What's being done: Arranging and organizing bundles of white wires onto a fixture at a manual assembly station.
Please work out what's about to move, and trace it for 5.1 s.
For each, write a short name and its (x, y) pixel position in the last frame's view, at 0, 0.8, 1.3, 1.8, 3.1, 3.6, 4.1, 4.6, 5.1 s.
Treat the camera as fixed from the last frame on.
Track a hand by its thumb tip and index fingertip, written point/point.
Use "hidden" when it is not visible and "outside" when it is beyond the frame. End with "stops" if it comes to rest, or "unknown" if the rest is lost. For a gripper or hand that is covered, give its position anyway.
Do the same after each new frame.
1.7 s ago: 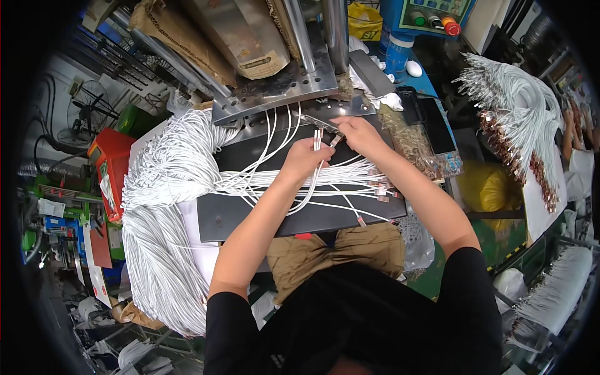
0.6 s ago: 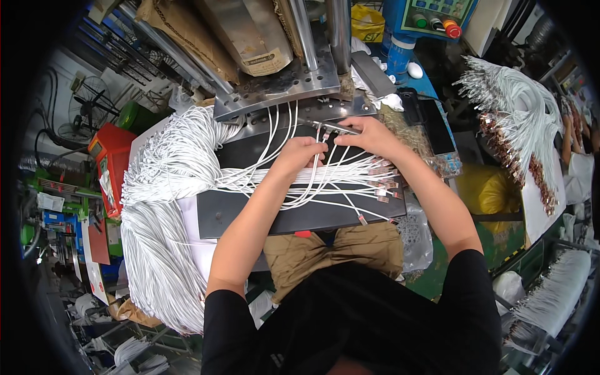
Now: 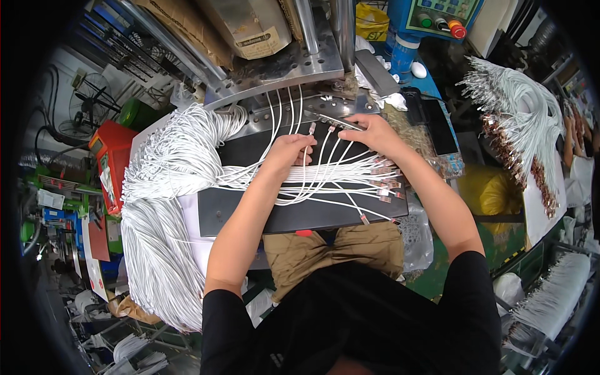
metal fixture bar: (336, 121) (322, 134) (322, 134) (322, 134) hidden hidden hidden hidden hidden
set of four white cables: (314, 178) (321, 181) (321, 181) (324, 173) (284, 134) (291, 127) (268, 128) stops
set of four white cables: (285, 117) (267, 104) (216, 122) hidden hidden hidden hidden hidden hidden
left hand: (311, 138)/(315, 143) (299, 107)/(272, 97) (212, 136)/(226, 141) (318, 190)/(315, 183) (279, 94)/(276, 82) (282, 93)/(275, 75) (264, 246)/(275, 253) (252, 238)/(258, 239) (251, 240)/(258, 241)
right hand: (343, 138)/(343, 127) (313, 74)/(315, 63) (312, 53)/(313, 39) (343, 114)/(342, 100) (285, 97)/(286, 78) (300, 89)/(301, 75) (424, 214)/(420, 222) (388, 227)/(386, 232) (387, 236)/(384, 230)

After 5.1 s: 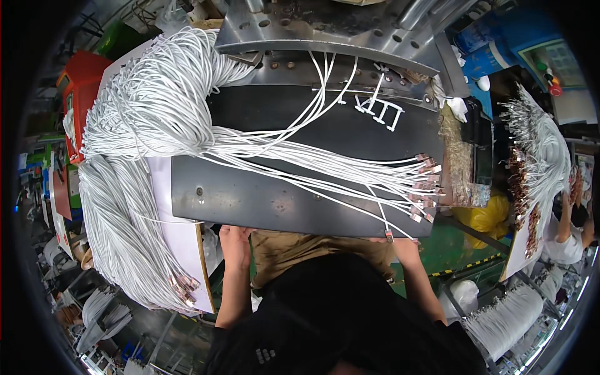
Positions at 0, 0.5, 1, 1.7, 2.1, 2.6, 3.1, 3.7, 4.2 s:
metal fixture bar: (414, 137) (414, 137) (414, 137) (414, 137) (414, 137) (414, 137) (414, 137) (392, 128) (387, 118)
set of four white cables: hidden hidden hidden hidden hidden (337, 117) (362, 158) (334, 167) (336, 155)
bundle of white cables with connectors: (349, 170) (349, 170) (348, 151) (345, 138) (369, 161) (388, 208) stops
white plastic runner: (375, 107) (375, 107) (454, 221) hidden hidden hidden hidden hidden hidden
left hand: (234, 213)/(243, 215) (337, 252)/(335, 233) (250, 131)/(255, 116) (238, 130)/(232, 130) (369, 162)/(352, 151) (287, 117)/(282, 116) (339, 181)/(327, 184) (361, 143)/(368, 154) (357, 104)/(363, 106)
right hand: (384, 231)/(381, 222) (367, 188)/(364, 165) (455, 212)/(449, 214) (424, 215)/(419, 213) (379, 166)/(384, 128) (394, 145)/(388, 126) (409, 143)/(401, 128) (379, 146)/(372, 130) (400, 119)/(401, 103)

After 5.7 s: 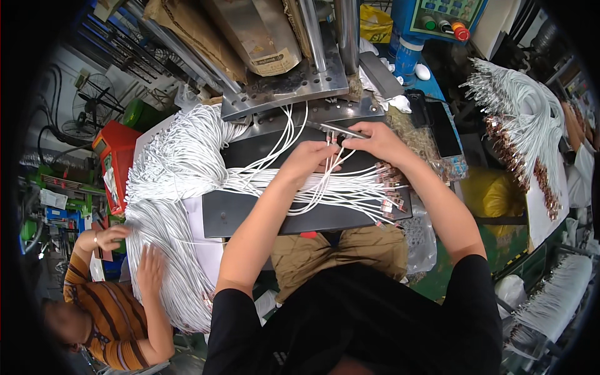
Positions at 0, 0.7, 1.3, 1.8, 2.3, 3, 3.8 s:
metal fixture bar: (339, 130) (344, 130) (340, 134) (338, 138) (337, 141) (337, 141) (315, 124)
set of four white cables: (291, 129) (291, 129) (291, 129) (291, 129) (285, 125) (177, 142) hidden
set of four white cables: (322, 183) (320, 185) (321, 186) (318, 186) (321, 187) (321, 187) (320, 155)
white plastic runner: hidden hidden hidden hidden hidden (298, 102) (308, 128)
left hand: (337, 145)/(339, 155) (334, 149)/(332, 157) (331, 147)/(331, 155) (324, 152)/(322, 159) (277, 100)/(287, 107) (154, 156)/(153, 153) (313, 164)/(309, 155)
right hand: (349, 143)/(349, 135) (349, 146)/(353, 135) (349, 150)/(350, 140) (347, 153)/(351, 144) (318, 77)/(319, 68) (312, 84)/(313, 72) (349, 123)/(348, 116)

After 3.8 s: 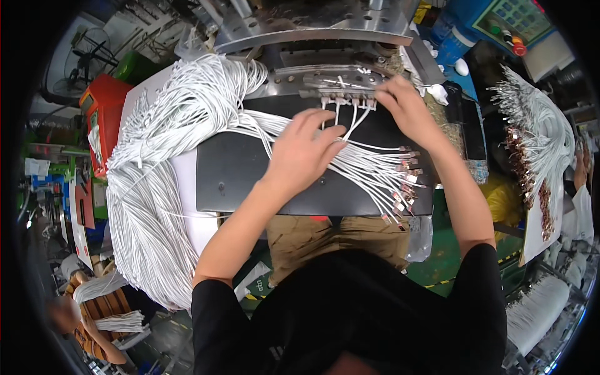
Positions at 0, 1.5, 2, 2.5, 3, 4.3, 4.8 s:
set of four white cables: (341, 129) (320, 95) (321, 91) (322, 88) (314, 89) (310, 91) (310, 91)
left hand: (335, 140)/(331, 128) (303, 56)/(306, 34) (305, 54)/(304, 33) (304, 67)/(301, 47) (342, 215)/(347, 211) (255, 214)/(264, 218) (272, 217)/(283, 222)
right hand: (379, 100)/(377, 92) (330, 56)/(323, 36) (327, 49)/(329, 37) (343, 59)/(347, 48) (324, 51)/(323, 43) (396, 231)/(400, 211) (399, 219)/(399, 207)

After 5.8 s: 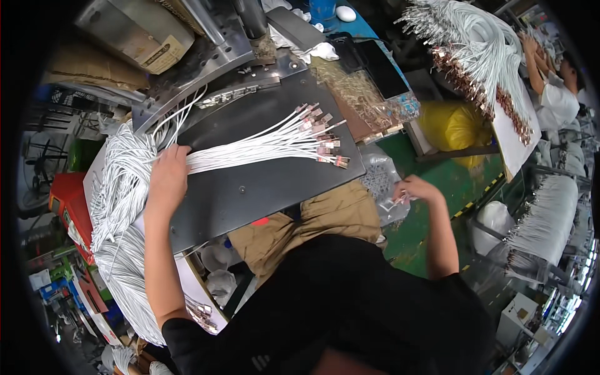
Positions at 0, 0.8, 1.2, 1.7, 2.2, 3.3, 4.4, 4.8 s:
metal fixture bar: (230, 95) (230, 95) (230, 95) (230, 95) (230, 95) (251, 90) (263, 95) (264, 102)
set of four white cables: hidden hidden hidden (240, 120) (274, 155) (251, 155) (256, 154) (259, 155)
bundle of white cables with connectors: (262, 147) (260, 135) (234, 149) (282, 156) stops
left hand: (185, 165)/(185, 150) (253, 141)/(247, 130) (203, 149)/(203, 145) (207, 136)/(206, 139) (274, 164)/(284, 177) (255, 121)/(261, 124) stops
right hand: (396, 185)/(393, 195) (272, 144)/(260, 109) (255, 136)/(246, 125) (283, 116)/(274, 106) (272, 127)/(262, 112) (272, 94)/(265, 92) (265, 110)/(267, 97) (268, 117)/(268, 106)

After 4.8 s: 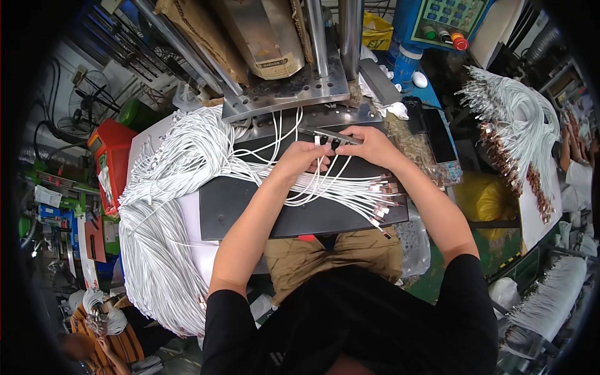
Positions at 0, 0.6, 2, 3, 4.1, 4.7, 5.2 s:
set of four white cables: (319, 180) (318, 183) (339, 175) (302, 95) (299, 132) (303, 128) (304, 124)
left hand: (328, 147)/(330, 155) (321, 146)/(321, 159) (245, 166)/(243, 172) (329, 114)/(325, 114) (280, 103)/(281, 84) (283, 99)/(280, 80) (272, 249)/(282, 255)
right hand: (340, 149)/(340, 141) (343, 154)/(342, 145) (340, 112)/(342, 99) (337, 76)/(335, 72) (296, 106)/(294, 80) (304, 94)/(304, 81) (410, 230)/(408, 235)

